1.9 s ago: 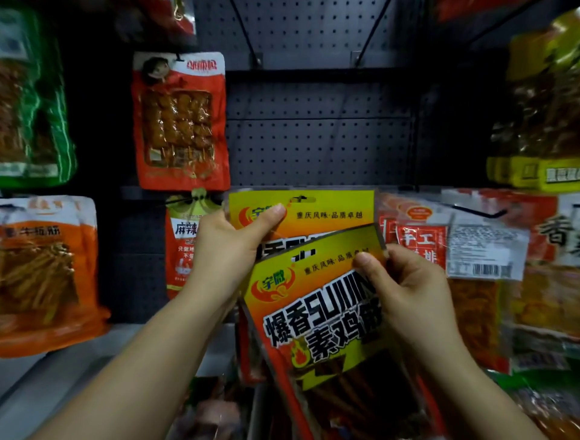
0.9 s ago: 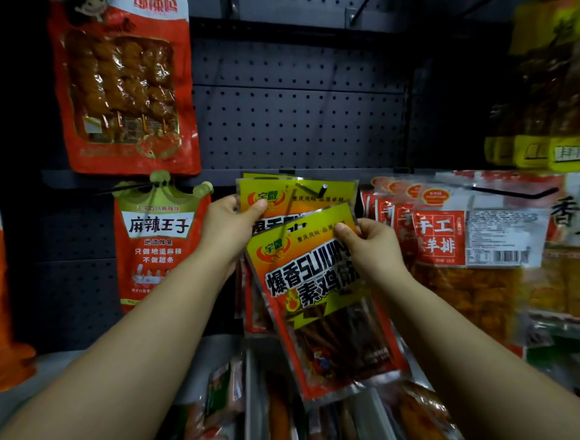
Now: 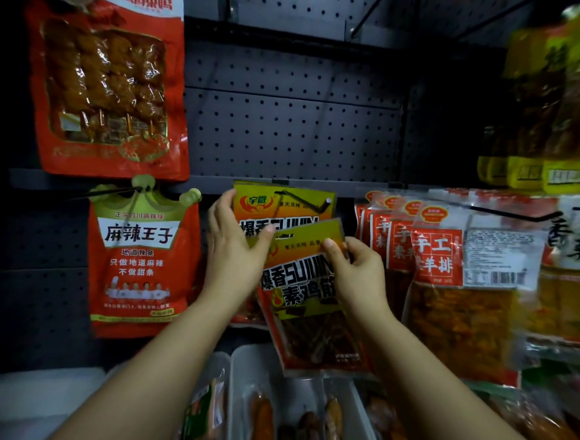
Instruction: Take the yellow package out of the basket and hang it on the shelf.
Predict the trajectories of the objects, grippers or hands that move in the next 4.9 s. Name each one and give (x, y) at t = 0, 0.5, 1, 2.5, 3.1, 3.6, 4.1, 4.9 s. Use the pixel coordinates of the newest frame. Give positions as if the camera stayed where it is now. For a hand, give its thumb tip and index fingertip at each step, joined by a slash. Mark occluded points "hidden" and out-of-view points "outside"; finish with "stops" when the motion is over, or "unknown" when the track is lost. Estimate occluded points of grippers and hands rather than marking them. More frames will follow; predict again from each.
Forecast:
yellow snack package: (276, 220) (291, 222) hidden hidden hidden hidden hidden hidden
yellow snack package: (313, 299) (338, 398) (336, 353) (270, 261) (292, 188) stops
left hand: (270, 223)/(234, 188) (286, 260)/(287, 249) (286, 210)/(286, 217) (248, 208)/(244, 208) (300, 351)/(305, 340) outside outside outside
right hand: (326, 237)/(319, 253) (376, 251)/(368, 251) (379, 188)/(379, 201) (311, 209)/(315, 216) (346, 346)/(349, 333) outside outside outside

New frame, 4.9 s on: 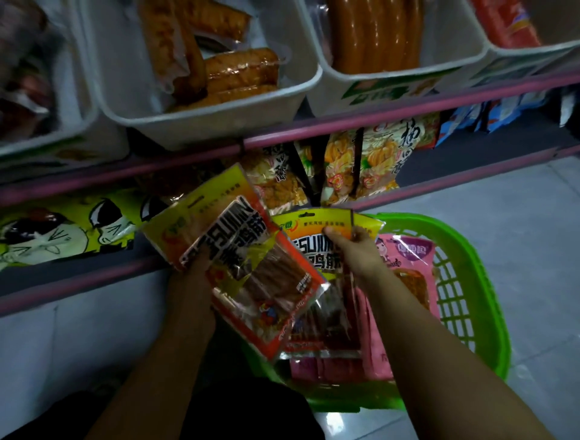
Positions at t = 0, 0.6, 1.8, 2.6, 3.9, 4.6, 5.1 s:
yellow snack package: (240, 259) (175, 190) hidden hidden hidden hidden hidden
yellow snack package: (322, 277) (340, 222) hidden hidden hidden hidden hidden
left hand: (209, 243)/(211, 239) (129, 136)/(135, 123) unknown
right hand: (324, 229)/(330, 232) (344, 166)/(338, 175) unknown

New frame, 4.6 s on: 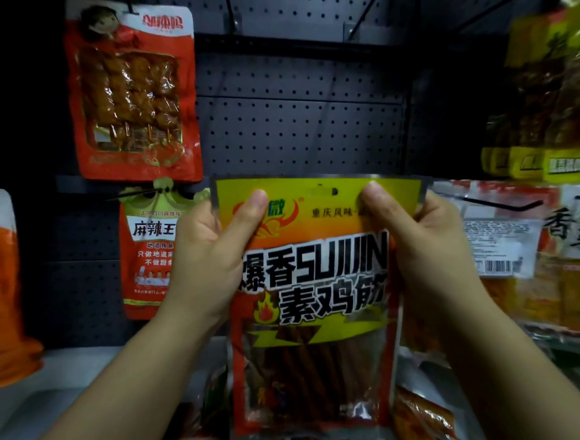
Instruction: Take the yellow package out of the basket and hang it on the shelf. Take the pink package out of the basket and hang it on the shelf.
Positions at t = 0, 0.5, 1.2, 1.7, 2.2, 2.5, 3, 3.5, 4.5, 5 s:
yellow snack package: (314, 308) (303, 317) (286, 259) (289, 257) (287, 252) (286, 272) stops
left hand: (262, 192)/(281, 189) (260, 223)/(262, 218) (252, 203)/(240, 210) (262, 239)/(245, 221) (263, 300)/(246, 283) (253, 335)/(237, 317) outside outside outside outside
right hand: (371, 192)/(363, 218) (344, 217)/(341, 232) (320, 202)/(320, 212) (312, 240)/(323, 240) (313, 293)/(313, 294) (321, 342)/(325, 336) outside outside outside outside

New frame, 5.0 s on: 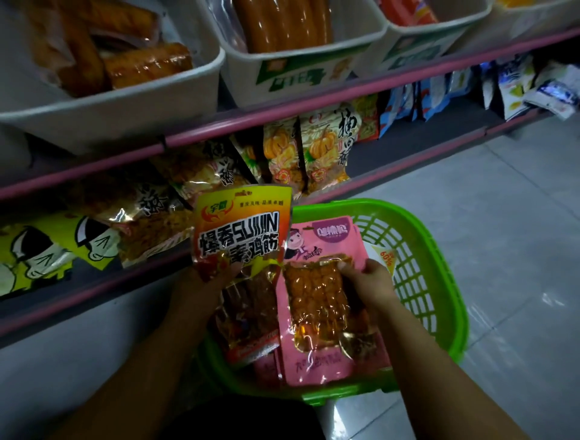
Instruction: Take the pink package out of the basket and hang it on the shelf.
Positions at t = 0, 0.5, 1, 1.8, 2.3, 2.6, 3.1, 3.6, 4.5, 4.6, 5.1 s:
yellow snack package: (243, 272) outside hidden hidden hidden hidden hidden hidden hidden hidden hidden
pink snack package: (324, 299) (274, 206) hidden hidden hidden hidden hidden hidden hidden hidden hidden
left hand: (237, 263)/(231, 254) (18, 159)/outside unknown
right hand: (335, 266)/(345, 268) (308, 120)/(303, 144) unknown

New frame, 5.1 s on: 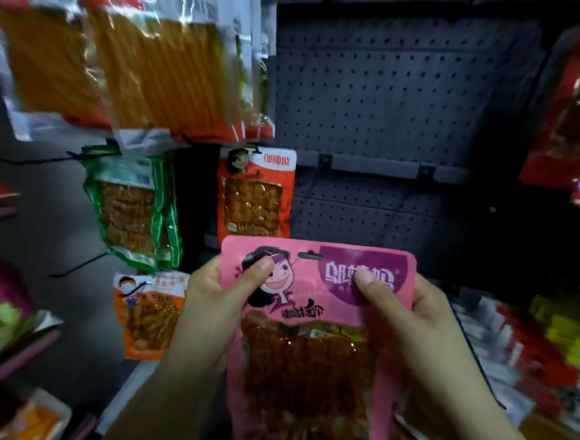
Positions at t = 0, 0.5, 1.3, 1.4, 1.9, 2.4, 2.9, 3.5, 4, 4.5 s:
pink snack package: (313, 354) (269, 240) (285, 223) (289, 214) (308, 196) (313, 200) (319, 176) stops
left hand: (272, 268)/(276, 250) (260, 186)/(264, 178) (276, 198)/(277, 187) (278, 198)/(279, 183) (293, 183)/(288, 185) (297, 179)/(289, 181) (324, 230)/(326, 223) outside outside outside
right hand: (358, 281)/(342, 270) (329, 194)/(321, 207) (335, 195)/(329, 206) (337, 192)/(332, 203) (346, 183)/(346, 187) (347, 180)/(349, 192) (377, 246)/(375, 241) outside outside outside

